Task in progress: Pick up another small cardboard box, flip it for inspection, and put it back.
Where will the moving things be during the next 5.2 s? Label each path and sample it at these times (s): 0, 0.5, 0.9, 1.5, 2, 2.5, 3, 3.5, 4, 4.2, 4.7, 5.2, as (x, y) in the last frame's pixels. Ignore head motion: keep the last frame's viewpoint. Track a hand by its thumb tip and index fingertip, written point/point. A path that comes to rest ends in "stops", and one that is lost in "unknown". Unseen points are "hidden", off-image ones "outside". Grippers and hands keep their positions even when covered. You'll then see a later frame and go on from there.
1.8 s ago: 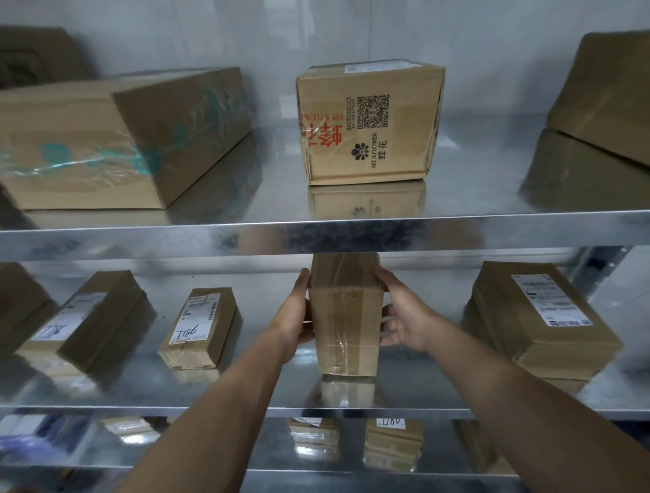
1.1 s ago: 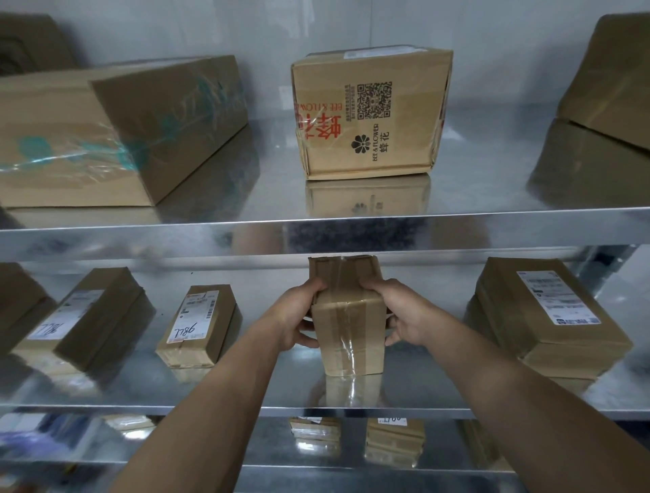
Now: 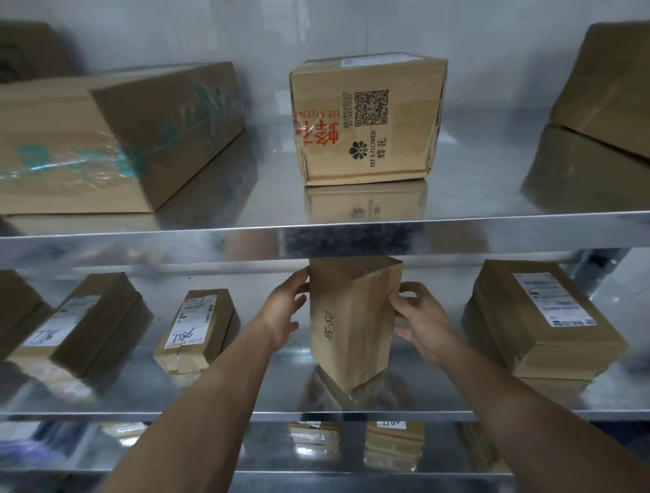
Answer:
narrow cardboard box marked DS-5B: (353, 319) (348, 321) (348, 327) (351, 345) (353, 348) (355, 342) (339, 336) (342, 347) (342, 347) (342, 346) (339, 317) (342, 304)
left hand: (308, 268)/(318, 271) (318, 306)/(323, 273) (332, 304)/(328, 286) (333, 334)/(341, 322) (335, 334)/(339, 322) (319, 333)/(327, 347) (317, 325)/(313, 319) (323, 327)/(324, 335) (324, 328)/(324, 335) (325, 327)/(319, 339) (292, 296)/(316, 309) (319, 273)/(331, 293)
right hand: (389, 295)/(390, 293) (375, 282)/(366, 291) (351, 306)/(347, 312) (352, 331)/(349, 335) (354, 329)/(351, 333) (367, 328)/(360, 333) (363, 307)/(357, 319) (343, 327)/(351, 324) (349, 328)/(356, 326) (347, 328)/(359, 334) (379, 288)/(359, 301) (353, 270)/(348, 279)

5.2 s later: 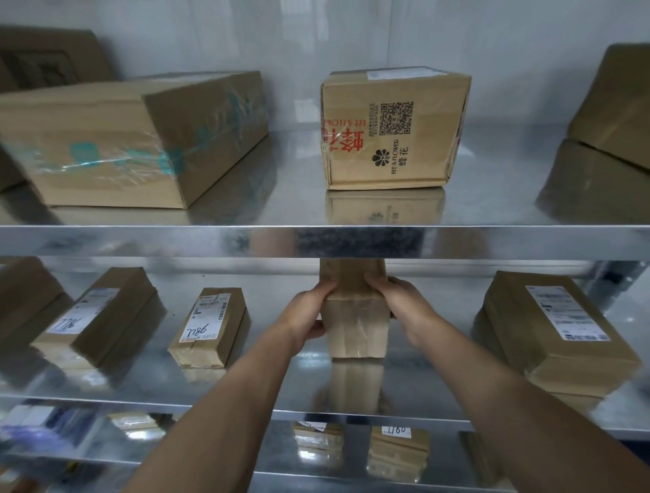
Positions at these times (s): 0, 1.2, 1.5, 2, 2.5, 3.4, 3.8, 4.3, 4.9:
narrow cardboard box marked DS-5B: (354, 307) (364, 319) (367, 324) (362, 327) (355, 324) (352, 326) stops
left hand: (333, 275)/(344, 296) (322, 290)/(331, 297) (323, 307)/(326, 293) (316, 311)/(330, 299) (319, 321)/(331, 302) (319, 311)/(349, 322) (321, 306)/(352, 321) (319, 301)/(336, 313) (336, 297)/(351, 301)
right hand: (367, 274)/(361, 283) (396, 294)/(382, 292) (405, 295)/(389, 297) (401, 306)/(400, 305) (389, 314)/(380, 316) (379, 323)/(358, 328) (378, 319)/(353, 325) (380, 301)/(374, 313) (402, 328)/(397, 332)

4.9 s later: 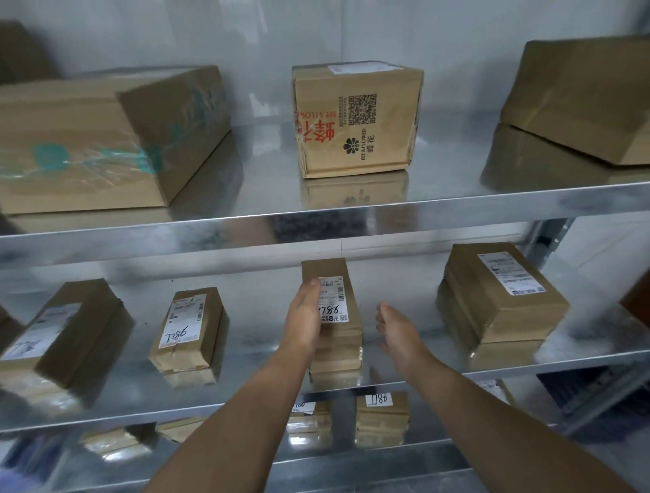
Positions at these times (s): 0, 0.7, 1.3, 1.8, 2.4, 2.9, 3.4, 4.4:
left hand: (316, 281)/(331, 284) (434, 267)/(432, 266) (476, 268)/(459, 270) (492, 274)/(496, 278) (497, 284)/(483, 286) (492, 289)/(475, 289) (490, 290)/(475, 287) (484, 279)/(489, 286)
right hand: (379, 303)/(374, 308) (490, 252)/(478, 260) (552, 251)/(530, 266) (550, 275)/(540, 291) (546, 279)/(532, 296) (541, 283)/(528, 293) (542, 282)/(524, 288) (559, 262)/(540, 281)

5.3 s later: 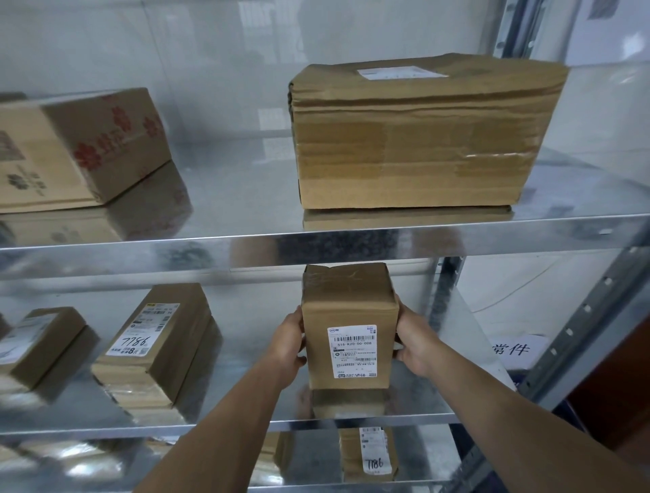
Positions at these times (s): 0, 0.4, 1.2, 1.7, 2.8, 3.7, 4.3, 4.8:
left hand: (300, 309)/(319, 317) (302, 314)/(318, 322) (301, 309)/(314, 311) (298, 297)/(315, 301) (299, 305)/(307, 303) (297, 301)/(313, 300) (319, 297)/(318, 292) (318, 300)/(326, 303)
right hand: (385, 294)/(367, 310) (384, 298)/(367, 311) (388, 289)/(371, 304) (394, 285)/(382, 287) (381, 295)/(376, 290) (392, 311)/(380, 303) (385, 299)/(358, 327) (384, 302)/(359, 328)

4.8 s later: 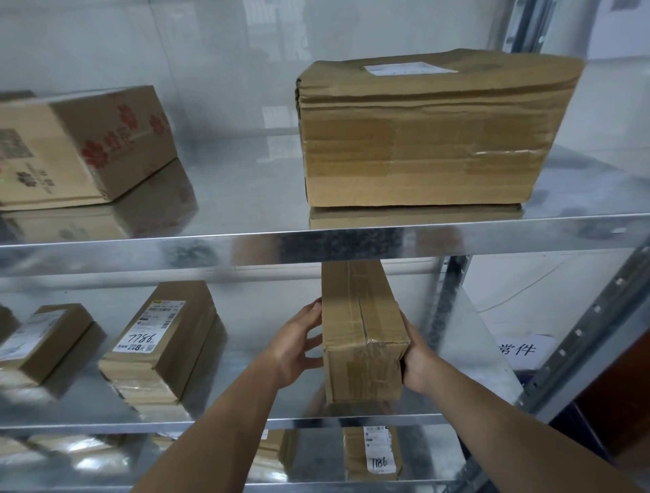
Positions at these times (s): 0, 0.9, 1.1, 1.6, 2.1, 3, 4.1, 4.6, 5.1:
wider small cardboard box with white label: (363, 331) (359, 332) (359, 335) (358, 333) (356, 330) (346, 333) (354, 327) (351, 322) (351, 320)
left hand: (324, 299)/(331, 301) (312, 293)/(316, 293) (312, 292)/(315, 286) (319, 298)/(322, 290) (318, 291)/(323, 289) (301, 290)/(313, 296) (313, 315)/(318, 305) (326, 301)/(328, 318) (329, 307)/(319, 308)
right hand: (390, 300)/(364, 326) (383, 301)/(371, 305) (385, 300)/(376, 300) (385, 303)/(370, 304) (385, 305)/(370, 308) (384, 293)/(370, 296) (385, 295)/(380, 292) (393, 300)/(384, 294) (394, 308)/(381, 312)

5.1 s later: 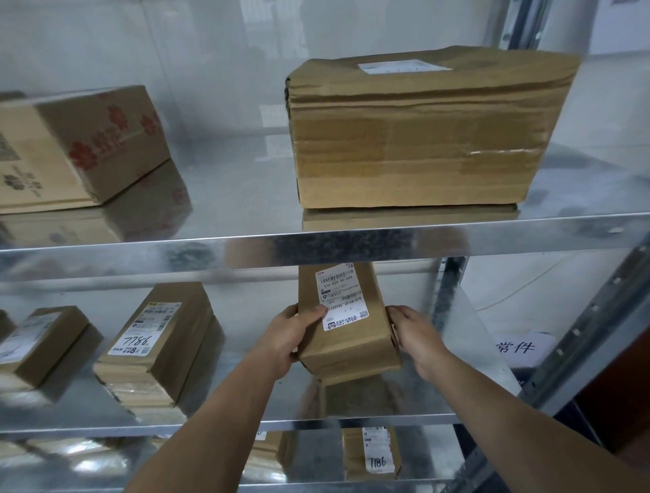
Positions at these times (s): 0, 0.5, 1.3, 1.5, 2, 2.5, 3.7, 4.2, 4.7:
wider small cardboard box with white label: (347, 320) (354, 336) (356, 339) (357, 339) (357, 340) (358, 340) (344, 333) (353, 339) (354, 341)
left hand: (325, 308)/(315, 308) (333, 328)/(322, 327) (337, 338)/(327, 333) (336, 338)/(326, 334) (336, 340)/(326, 334) (339, 335)/(325, 334) (315, 320)/(318, 318) (342, 320)/(333, 321) (346, 322)/(332, 321)
right hand: (391, 308)/(378, 312) (373, 325)/(374, 335) (373, 332)/(373, 337) (374, 333)/(371, 338) (373, 337)/(371, 340) (375, 333)/(374, 338) (378, 327)/(371, 328) (360, 316)/(365, 329) (358, 320)/(367, 329)

